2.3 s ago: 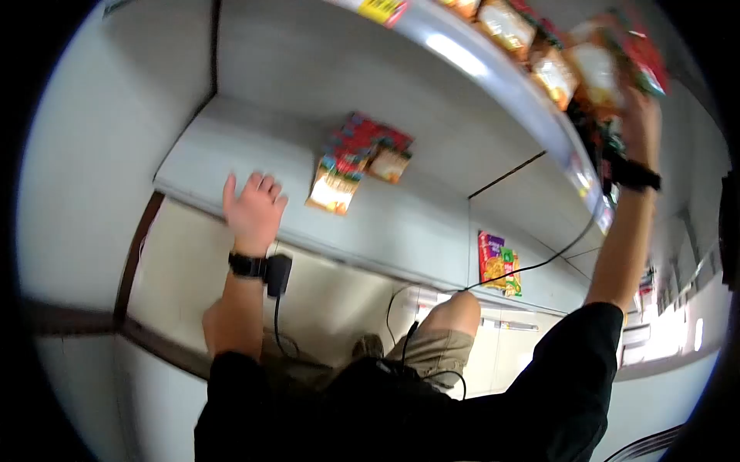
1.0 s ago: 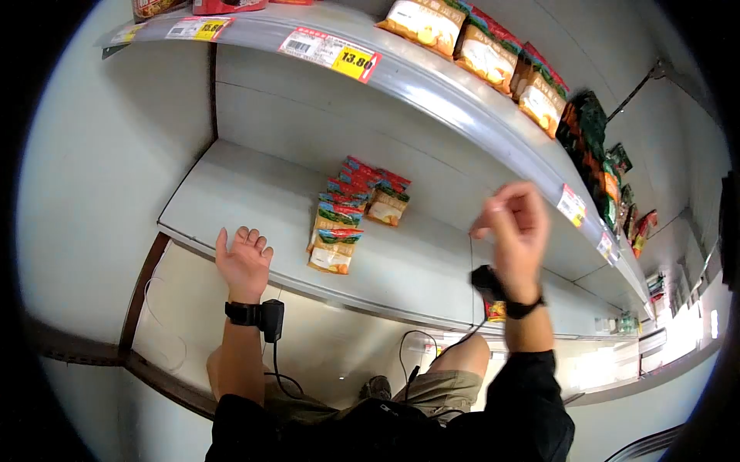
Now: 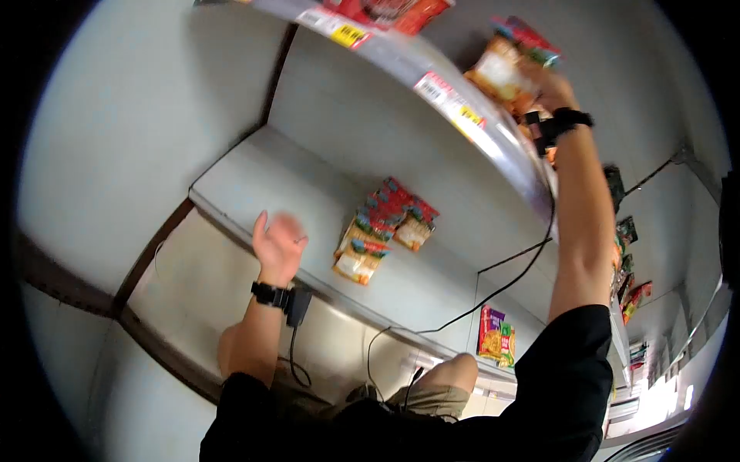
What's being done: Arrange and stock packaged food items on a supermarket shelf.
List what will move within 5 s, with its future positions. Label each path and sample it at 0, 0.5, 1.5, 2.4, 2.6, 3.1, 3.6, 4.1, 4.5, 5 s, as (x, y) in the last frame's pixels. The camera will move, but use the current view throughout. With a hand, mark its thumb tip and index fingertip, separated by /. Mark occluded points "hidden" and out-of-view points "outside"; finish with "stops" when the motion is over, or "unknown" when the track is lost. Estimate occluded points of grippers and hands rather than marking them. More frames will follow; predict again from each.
orange and red starch bags: (511, 61) (433, 206) (369, 265) (408, 238) (414, 237) stops
orange and red starch bags: (577, 169) (577, 169) (577, 169) (577, 169) (577, 169) (577, 169) (577, 169) (577, 169) (576, 167) (596, 162)
left hand: (265, 209)/(282, 217) (249, 208)/(267, 215) (362, 279)/(354, 259) (366, 277)/(365, 282) (364, 275)/(364, 281) (360, 265)/(362, 269) (348, 264)/(351, 268) (337, 258)/(339, 262) (320, 265)/(322, 268) (323, 263)/(325, 267)
right hand: (525, 62)/(523, 61) (485, 220)/(492, 193) (364, 270)/(367, 264) (411, 234)/(422, 228) (428, 238)/(439, 236) (573, 304)/(574, 302) (643, 249)/(645, 243) (621, 157)/(621, 160) (579, 161)/(578, 166) (608, 160)/(608, 156)

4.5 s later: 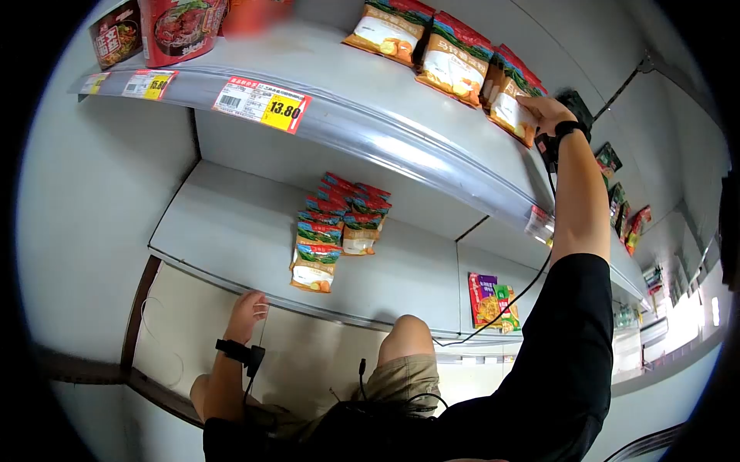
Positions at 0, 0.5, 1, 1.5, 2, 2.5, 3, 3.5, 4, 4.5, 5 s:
orange and red starch bags: (515, 102) (534, 87) (433, 330) (356, 257) stops
orange and red starch bags: (456, 61) (456, 61) (456, 61) (456, 61) (456, 61) (456, 61) (456, 61) (452, 59) (570, 83) (358, 269) (357, 271)
left hand: (258, 291)/(262, 293) (259, 289)/(264, 291) (274, 274)/(280, 278) (264, 296)/(267, 301) (285, 294)/(287, 299) (277, 286)/(281, 289) (275, 282)/(278, 285) (266, 289)/(271, 292) (267, 286)/(272, 290) (265, 281)/(273, 287) (251, 281)/(269, 290)
right hand: (518, 94)/(519, 99) (551, 81)/(551, 76) (453, 307)/(452, 283) (357, 248)/(365, 241) (360, 254)/(372, 246) (456, 282)/(453, 269) (471, 32)/(481, 31) (452, 56)/(461, 65) (602, 91)/(601, 69) (362, 270)/(363, 259) (349, 279)/(361, 278)

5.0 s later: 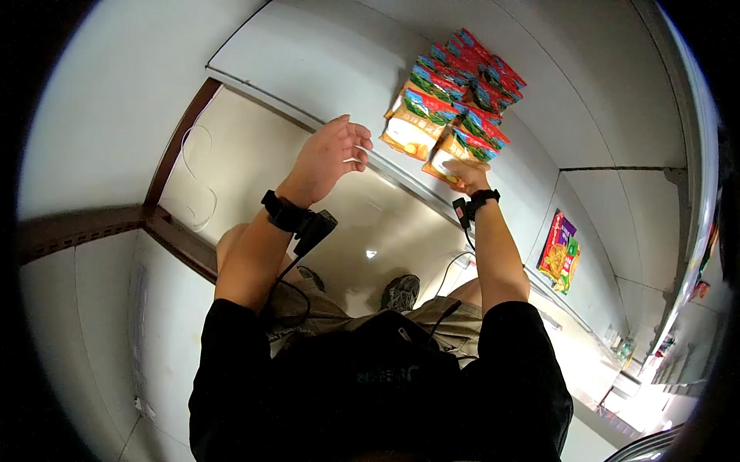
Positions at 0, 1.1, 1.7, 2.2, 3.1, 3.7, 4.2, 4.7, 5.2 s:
left hand: (344, 116)/(367, 135) (374, 88)/(382, 95) (411, 74)/(425, 81) (496, 25)/(493, 31) unknown
right hand: (452, 155)/(464, 159) (497, 134)/(497, 142) (504, 119)/(482, 111) (586, 210)/(583, 186) unknown

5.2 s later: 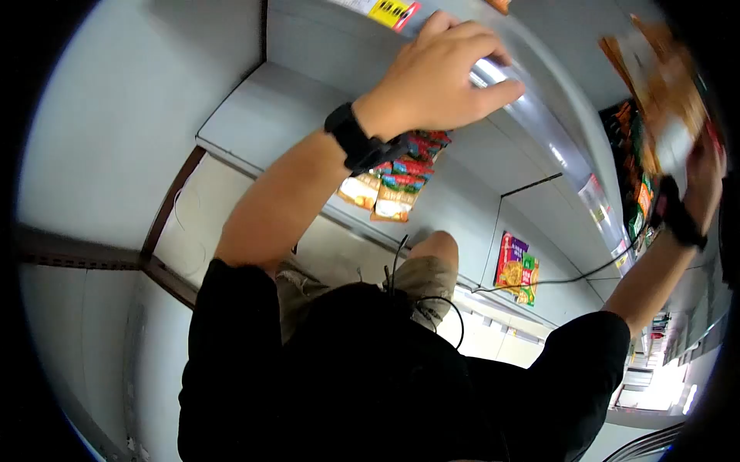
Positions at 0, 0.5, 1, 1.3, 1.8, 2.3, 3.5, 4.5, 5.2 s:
orange and red starch bags: (665, 98) (518, 248) (465, 174) (453, 165) (449, 165) (462, 156) stops
orange and red starch bags: hidden hidden hidden hidden hidden hidden outside outside (426, 184)
left hand: (509, 88)/(500, 56) (482, 98)/(485, 66) (287, 189)/(283, 171) (269, 198)/(272, 194) (251, 203)/(257, 202) (348, 163)/(355, 164) (213, 222)/(222, 222) (219, 233)/(224, 231) (260, 176)/(266, 183)
right hand: (699, 113)/(697, 103) (539, 240)/(551, 221) (474, 168)/(477, 166) (447, 159)/(453, 157) (446, 174)/(457, 170) (549, 261)/(551, 244) outside outside (453, 196)/(449, 185)

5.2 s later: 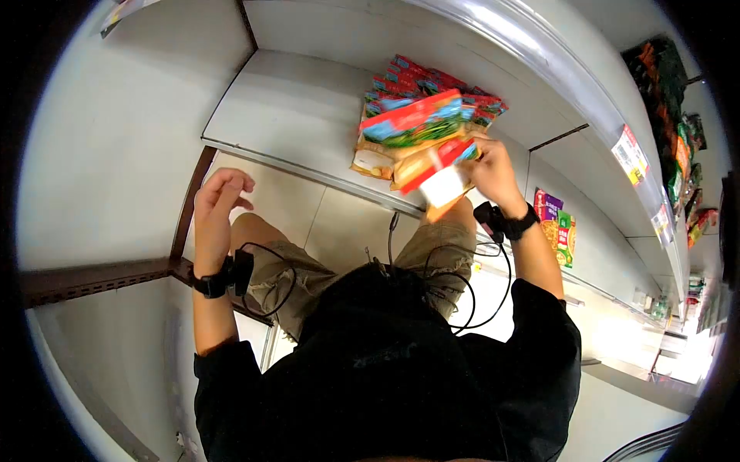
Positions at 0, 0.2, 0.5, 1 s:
orange and red starch bags: (425, 150) (474, 144) (462, 140) (462, 141)
left hand: (237, 175)/(247, 180) (242, 184)/(250, 190) (303, 174)/(304, 180) (334, 180)/(334, 186)
right hand: (464, 159)/(457, 147) (484, 148)/(483, 144) (457, 141)/(471, 135) (478, 123)/(483, 124)

